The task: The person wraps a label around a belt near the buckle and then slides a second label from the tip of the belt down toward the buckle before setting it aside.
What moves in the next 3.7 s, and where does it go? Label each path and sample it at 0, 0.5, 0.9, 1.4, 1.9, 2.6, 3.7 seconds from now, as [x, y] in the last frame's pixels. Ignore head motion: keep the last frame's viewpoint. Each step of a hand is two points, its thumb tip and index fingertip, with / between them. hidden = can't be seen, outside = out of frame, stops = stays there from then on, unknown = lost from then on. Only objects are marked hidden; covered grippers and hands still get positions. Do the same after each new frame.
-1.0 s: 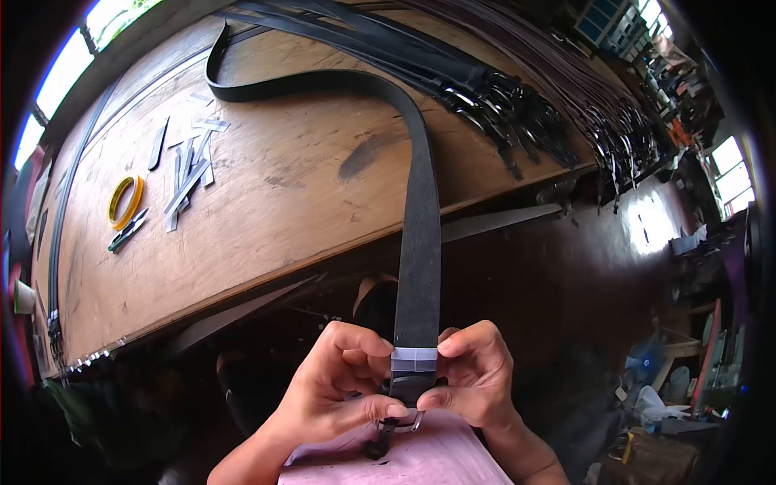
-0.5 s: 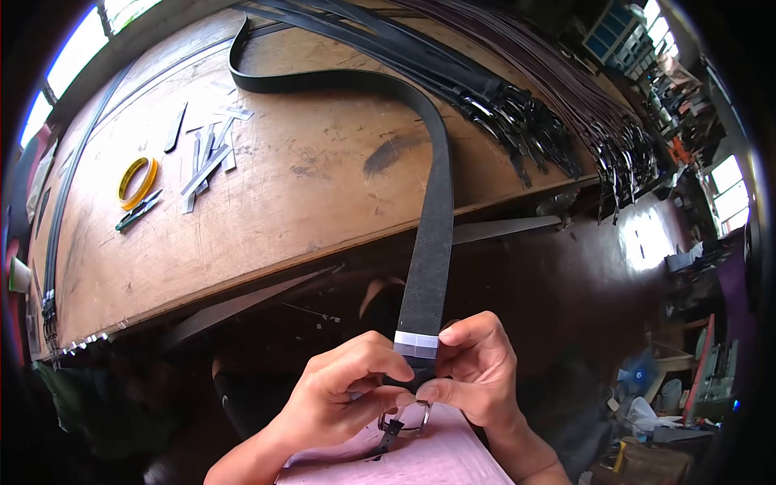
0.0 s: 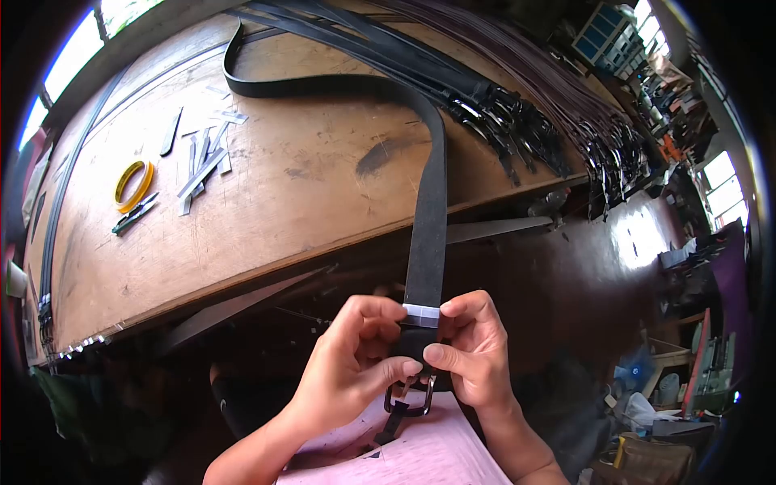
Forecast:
black leather belt with buckle: [436, 158] [441, 157] [444, 158] [441, 159] [439, 160] [435, 163] [386, 126]
white paper label band: [421, 315] [429, 306] [430, 311] [423, 312] [411, 327] [400, 324] [336, 352]
left hand: [412, 364]/[403, 316] [425, 352]/[406, 295] [430, 350]/[408, 302] [421, 354]/[402, 310] [406, 363]/[405, 350] [394, 359]/[375, 315] [316, 337]/[333, 349]
right hand: [424, 348]/[445, 308] [433, 339]/[453, 297] [435, 341]/[455, 305] [427, 343]/[446, 312] [412, 354]/[436, 325] [406, 353]/[426, 322] [345, 324]/[353, 360]

